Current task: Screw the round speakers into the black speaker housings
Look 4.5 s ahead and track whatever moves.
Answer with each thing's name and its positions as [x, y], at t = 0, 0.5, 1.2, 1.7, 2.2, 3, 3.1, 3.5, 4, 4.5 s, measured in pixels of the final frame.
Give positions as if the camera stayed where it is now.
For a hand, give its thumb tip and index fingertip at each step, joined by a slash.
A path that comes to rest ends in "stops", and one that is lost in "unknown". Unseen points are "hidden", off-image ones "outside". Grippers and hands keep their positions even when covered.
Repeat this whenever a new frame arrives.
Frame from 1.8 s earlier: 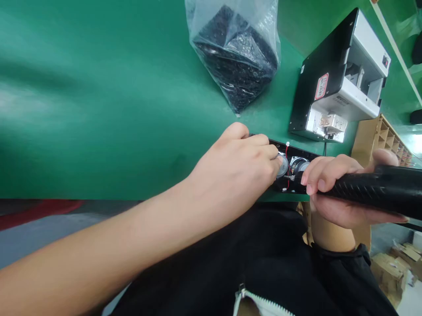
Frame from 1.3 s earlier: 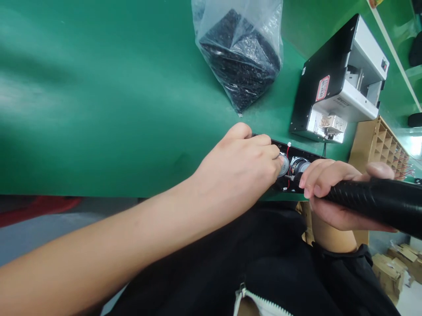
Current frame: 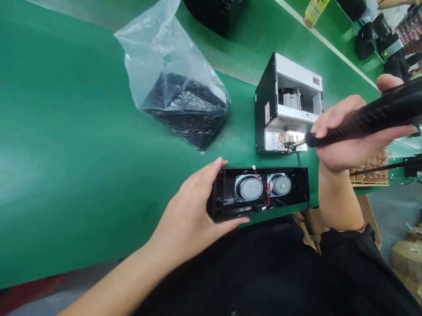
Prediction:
black electric screwdriver: [376, 116] [355, 138] [318, 159] [316, 169] [314, 183] [286, 148] [284, 149] [287, 152] [285, 156] [281, 159]
black housing with two round speakers: [262, 190] [276, 186] [274, 186] stops
left hand: [243, 207]/[220, 158] [245, 205]/[254, 196] [253, 204]/[261, 194] [262, 190]/[265, 193] [267, 193]/[258, 172] [267, 211]/[242, 160] stops
right hand: [402, 132]/[375, 86] [402, 171]/[375, 92] [400, 150]/[326, 122] unknown

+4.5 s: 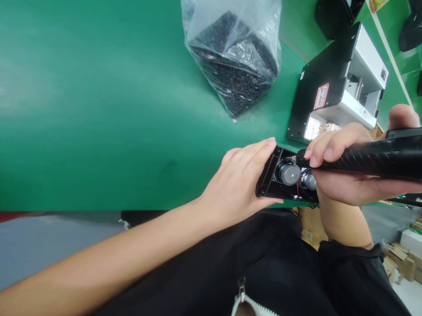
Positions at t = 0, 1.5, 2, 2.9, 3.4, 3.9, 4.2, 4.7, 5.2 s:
black electric screwdriver: [379, 157] [393, 168] [383, 170] [384, 151] [388, 185] [388, 170] [396, 173] outside outside
left hand: [283, 201]/[276, 141] [284, 198]/[276, 143] [284, 201]/[276, 144] [282, 202]/[275, 144] [284, 203]/[277, 144] [284, 202]/[277, 144] [284, 197]/[278, 144] [275, 192]/[271, 140] [274, 193]/[270, 139]
right hand: outside/[400, 111] outside/[405, 137] outside/[399, 126] outside/[380, 120] [418, 239]/[388, 149] outside/[381, 127] outside/[383, 128] unknown

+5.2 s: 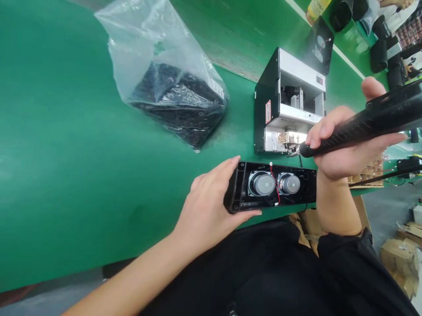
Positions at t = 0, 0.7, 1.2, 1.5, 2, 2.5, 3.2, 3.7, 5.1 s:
black electric screwdriver: [355, 171] [311, 222] [292, 221] [294, 222] [330, 219] [388, 194] [391, 166] [384, 167] [376, 163]
black housing with two round speakers: [274, 186] [278, 181] [277, 180] [277, 180] [275, 186] [274, 186] [270, 185] [268, 186] [245, 182]
left hand: [257, 208]/[239, 158] [266, 209]/[246, 159] [268, 210]/[246, 159] [268, 210]/[247, 159] [256, 207]/[250, 178] [242, 184]/[246, 202] [240, 180]/[239, 190] [237, 178]/[237, 189] [220, 184]/[216, 171]

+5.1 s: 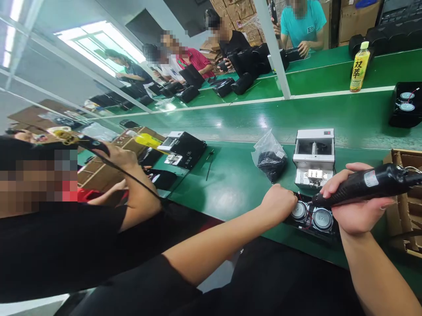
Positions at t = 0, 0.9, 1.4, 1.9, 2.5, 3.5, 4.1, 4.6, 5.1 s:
black electric screwdriver: [361, 185] [358, 184] [352, 184] [389, 190] [330, 220] [285, 200] [278, 188] [306, 224] [318, 221]
left hand: [290, 211]/[289, 201] [290, 208]/[289, 199] [295, 204]/[289, 198] [291, 210]/[299, 210] [284, 251]/[279, 265] [267, 234]/[255, 242] [262, 233]/[269, 235] [270, 249]/[269, 265] [279, 249]/[286, 260]
right hand: [403, 205]/[347, 170] [386, 196]/[343, 169] [376, 192]/[340, 167] outside/[378, 166] [411, 246]/[320, 189] [308, 216]/[280, 173] [292, 197]/[271, 165] [335, 263]/[301, 192] [356, 251]/[306, 191]

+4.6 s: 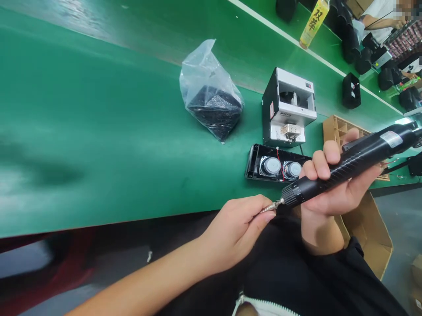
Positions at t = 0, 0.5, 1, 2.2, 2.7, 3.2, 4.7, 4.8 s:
black electric screwdriver: [349, 162] [352, 159] [348, 159] [335, 160] [329, 157] [320, 150] [279, 123] [279, 127]
left hand: [269, 208]/[265, 224] [276, 204]/[278, 211] [260, 192]/[262, 196] [259, 183]/[258, 201] [256, 171]/[257, 196] [257, 170]/[253, 203] [256, 184]/[252, 158] [257, 184]/[252, 157]
right hand: [386, 174]/[354, 135] [387, 166]/[347, 137] [396, 139]/[365, 123] [381, 143]/[358, 127] [379, 137]/[352, 120] [355, 142]/[342, 116] [294, 124]/[280, 108] [295, 133]/[279, 113]

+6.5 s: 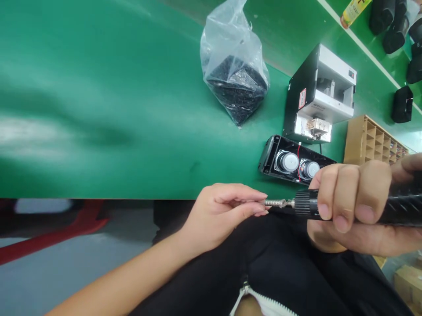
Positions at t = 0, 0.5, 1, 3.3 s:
black electric screwdriver: [386, 205] [371, 202] [360, 181] [331, 168]
left hand: [272, 207]/[265, 203] [274, 206]/[271, 204] [273, 197]/[284, 205] [275, 183]/[277, 134]

